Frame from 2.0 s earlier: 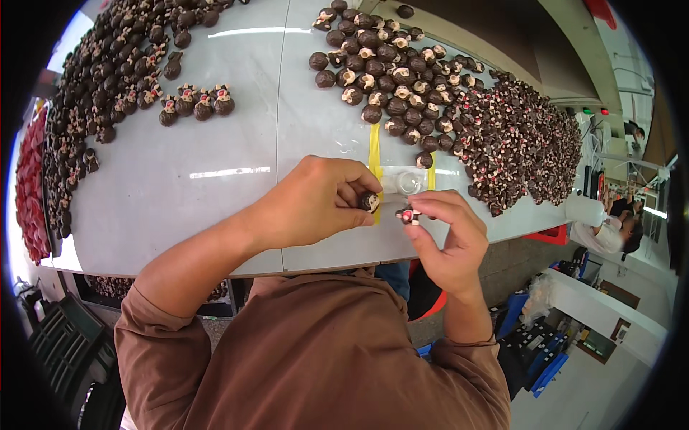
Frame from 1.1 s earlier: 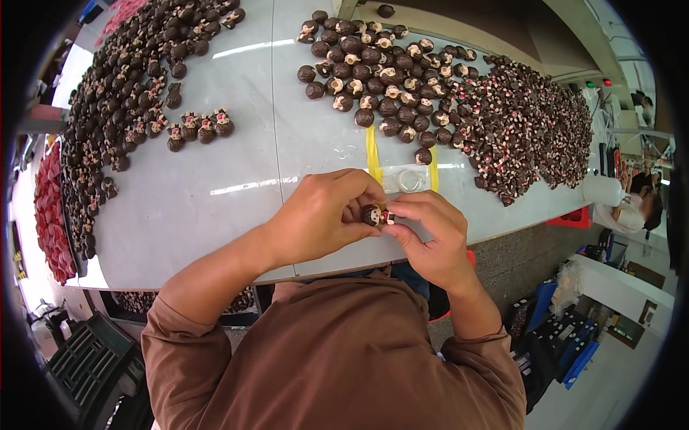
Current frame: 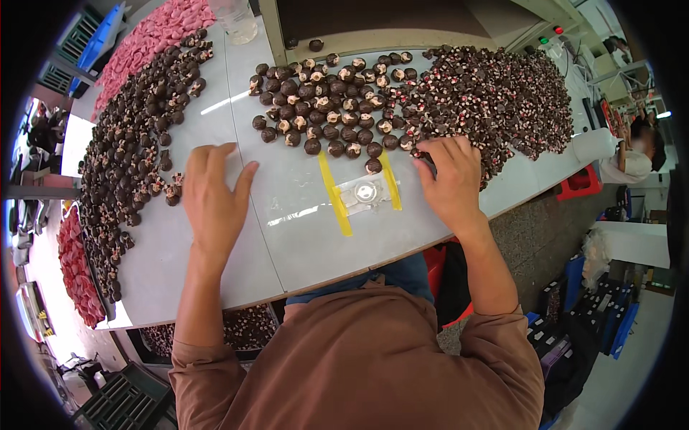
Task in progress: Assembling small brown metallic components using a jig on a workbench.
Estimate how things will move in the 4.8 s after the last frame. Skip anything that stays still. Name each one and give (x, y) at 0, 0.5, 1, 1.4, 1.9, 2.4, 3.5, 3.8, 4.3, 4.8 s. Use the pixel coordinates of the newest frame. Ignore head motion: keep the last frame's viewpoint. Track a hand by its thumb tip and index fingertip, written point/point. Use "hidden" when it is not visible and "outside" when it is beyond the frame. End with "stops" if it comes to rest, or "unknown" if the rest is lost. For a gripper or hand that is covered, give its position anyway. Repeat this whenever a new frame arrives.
brown figurine head: (238, 178) (214, 174) stops
small brown and pink figurine body: (232, 170) (210, 165) stops
brown figurine head: (372, 166) (374, 167) (306, 192) (311, 199) (323, 207) (325, 207) (332, 212) (332, 211) (342, 221) (342, 221)
small brown and pink figurine body: hidden (409, 170) (419, 199) (422, 195) (425, 194) (426, 189) (379, 199) (375, 198) (358, 221) (351, 224)
left hand: (254, 166)/(236, 147) (368, 166)/(381, 161) (311, 202)/(315, 179) (321, 212)/(316, 189) (330, 220)/(331, 200) (331, 221)/(331, 199) (338, 226)/(343, 201) (337, 226)/(339, 198) (345, 233)/(349, 210) (345, 234)/(350, 209)
right hand: (419, 163)/(421, 149) (406, 177)/(411, 168) (423, 201)/(421, 193) (428, 202)/(426, 185) (427, 197)/(426, 183) (427, 195)/(426, 178) (395, 200)/(378, 184) (392, 198)/(376, 184) (370, 228)/(366, 210) (362, 230)/(356, 212)

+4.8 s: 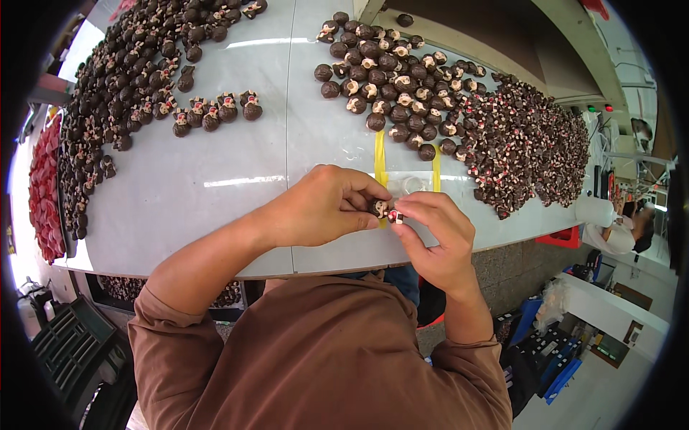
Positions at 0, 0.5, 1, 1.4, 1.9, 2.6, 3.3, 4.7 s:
brown figurine head: (379, 209) (375, 223) (362, 216) (286, 112) (254, 101) stops
small brown and pink figurine body: (395, 216) (391, 218) (362, 202) (280, 101) (253, 89) stops
brown figurine head: hidden (463, 152) (463, 152) (463, 152) (463, 152) (420, 163) (371, 176) (373, 197)
small brown and pink figurine body: hidden hidden hidden hidden (457, 184) (471, 207) (464, 211) (421, 195)
left hand: (376, 223)/(385, 197) (374, 246)/(404, 189) (368, 228)/(359, 196) (292, 115)/(270, 100) (400, 138)/(419, 117) (452, 155)/(456, 150) (367, 189)/(374, 169) (374, 214)/(382, 187)
right hand: (396, 223)/(400, 205) (389, 229)/(401, 204) (471, 201)/(475, 193) (461, 164)/(469, 149) (455, 184)/(460, 180) (453, 204)/(471, 197) (449, 214)/(457, 200) (431, 202)/(427, 179)

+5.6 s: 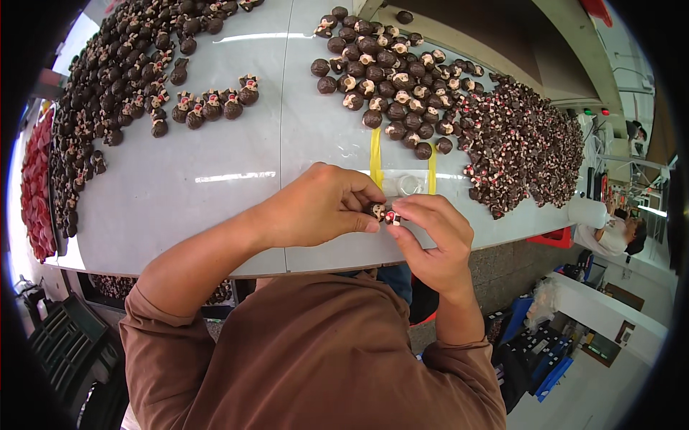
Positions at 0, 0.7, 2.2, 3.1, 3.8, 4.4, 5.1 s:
brown figurine head: (377, 212) (343, 198) (264, 105) stops
small brown and pink figurine body: (393, 217) (342, 183) (265, 92) stops
brown figurine head: (423, 150) (423, 150) (368, 166) (367, 192) (367, 199) (367, 198) (371, 208)
small brown and pink figurine body: hidden (469, 222) (452, 196) (443, 200) (422, 195) (423, 202) (390, 211)
left hand: (375, 228)/(377, 206) (347, 201)/(333, 181) (368, 152)/(371, 154) (368, 207)/(373, 185) (368, 217)/(374, 194) (367, 215)/(369, 191) (369, 225)/(373, 199)
right hand: (391, 223)/(398, 206) (447, 208)/(458, 202) (446, 203)/(459, 192) (442, 208)/(447, 188) (428, 200)/(423, 181) (428, 209)/(427, 189) (390, 219)/(397, 200)

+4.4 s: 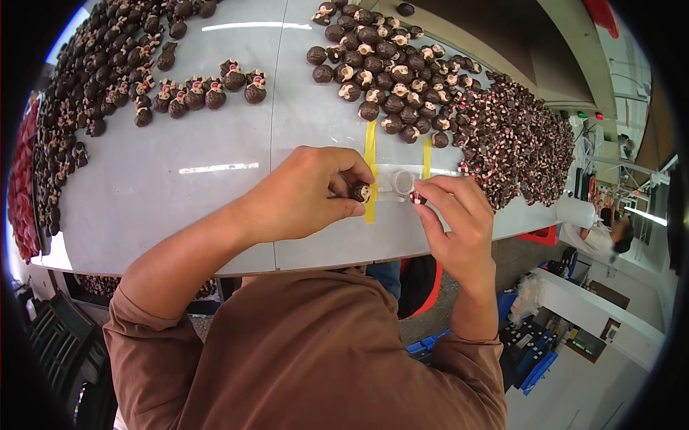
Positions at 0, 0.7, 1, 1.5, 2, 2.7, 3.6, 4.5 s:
brown figurine head: (361, 192) (364, 203) (363, 204) (347, 209) (263, 89) (220, 63) stops
small brown and pink figurine body: (418, 198) (384, 207) (382, 211) (352, 196) (259, 76) (216, 52) stops
brown figurine head: (322, 73) (322, 73) (322, 73) (322, 73) (322, 73) (313, 77) (354, 174) (360, 187)
small brown and pink figurine body: hidden hidden hidden hidden (457, 170) (443, 192) (423, 189) (419, 192)
left hand: (359, 211)/(361, 185) (361, 221)/(365, 194) (360, 221)/(362, 192) (353, 228)/(356, 190) (278, 98)/(246, 76) (307, 90)/(316, 64) (355, 190)/(363, 165) (363, 206)/(365, 179)
right hand: (422, 205)/(422, 184) (383, 215)/(391, 196) (380, 218)/(388, 199) (429, 208)/(441, 200) (450, 173)/(460, 164) (434, 199)/(441, 183) (428, 197)/(427, 178) (425, 198)/(421, 178)

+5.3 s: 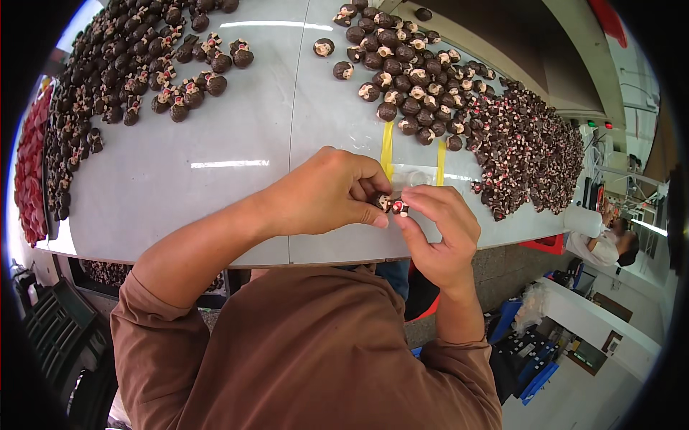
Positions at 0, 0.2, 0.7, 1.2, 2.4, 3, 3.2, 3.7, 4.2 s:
brown figurine head: (382, 202) (380, 203) (355, 205) (258, 81) (259, 72) stops
small brown and pink figurine body: (401, 207) (398, 210) (357, 190) (254, 68) (257, 59) stops
brown figurine head: (323, 47) (323, 47) (323, 47) (323, 47) (365, 160) (372, 176) (373, 177) (374, 182) (376, 190)
small brown and pink figurine body: (476, 187) (476, 187) (476, 187) (464, 189) (450, 193) (436, 189) (432, 191) (427, 190) (433, 198)
left hand: (379, 222)/(382, 194) (380, 225)/(384, 193) (365, 219)/(357, 188) (273, 84)/(242, 67) (366, 173)/(367, 152) (374, 194)/(381, 169) (371, 194)/(381, 171) (371, 198)/(384, 176) (372, 207)/(380, 182)
right hand: (399, 213)/(407, 194) (398, 216)/(406, 199) (444, 204)/(454, 197) (470, 188)/(473, 185) (439, 202)/(446, 184) (441, 195)/(440, 175) (438, 196)/(435, 177) (435, 196)/(431, 176) (437, 205)/(437, 185)

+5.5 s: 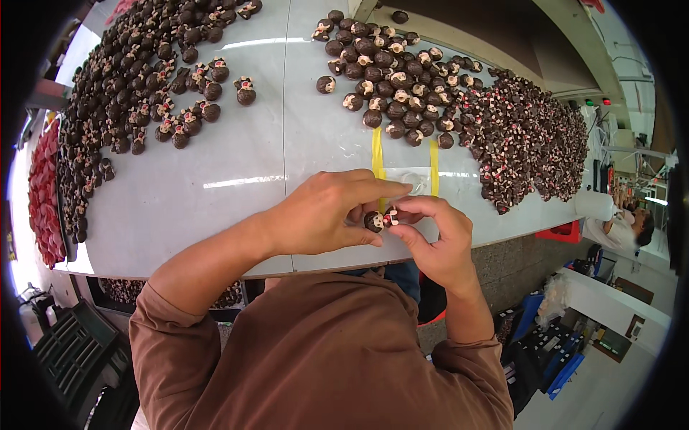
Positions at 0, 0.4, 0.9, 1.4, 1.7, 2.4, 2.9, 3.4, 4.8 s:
brown figurine head: (374, 221) (367, 221) (263, 95) (248, 87) (238, 81) stops
small brown and pink figurine body: (391, 217) (371, 207) (258, 85) (243, 76) (234, 71) stops
brown figurine head: (353, 102) (353, 102) (353, 102) (353, 102) (353, 110) (351, 128) (361, 166) (370, 203) (367, 182)
small brown and pink figurine body: hidden hidden (483, 182) (460, 187) (460, 193) (456, 199) (433, 209) (402, 206) (429, 193)
left hand: (374, 239)/(396, 199) (376, 236)/(365, 199) (279, 99)/(247, 90) (285, 88)/(268, 60) (345, 111)/(351, 87) (340, 141)/(346, 117) (393, 216)/(381, 202) (388, 216)/(387, 205) (367, 194)/(383, 169)
right hand: (389, 227)/(402, 207) (459, 212)/(467, 205) (484, 188)/(492, 179) (463, 199)/(472, 186) (457, 201)/(467, 189) (446, 205)/(463, 199) (422, 212)/(439, 202) (399, 225)/(409, 202) (435, 199)/(431, 182)

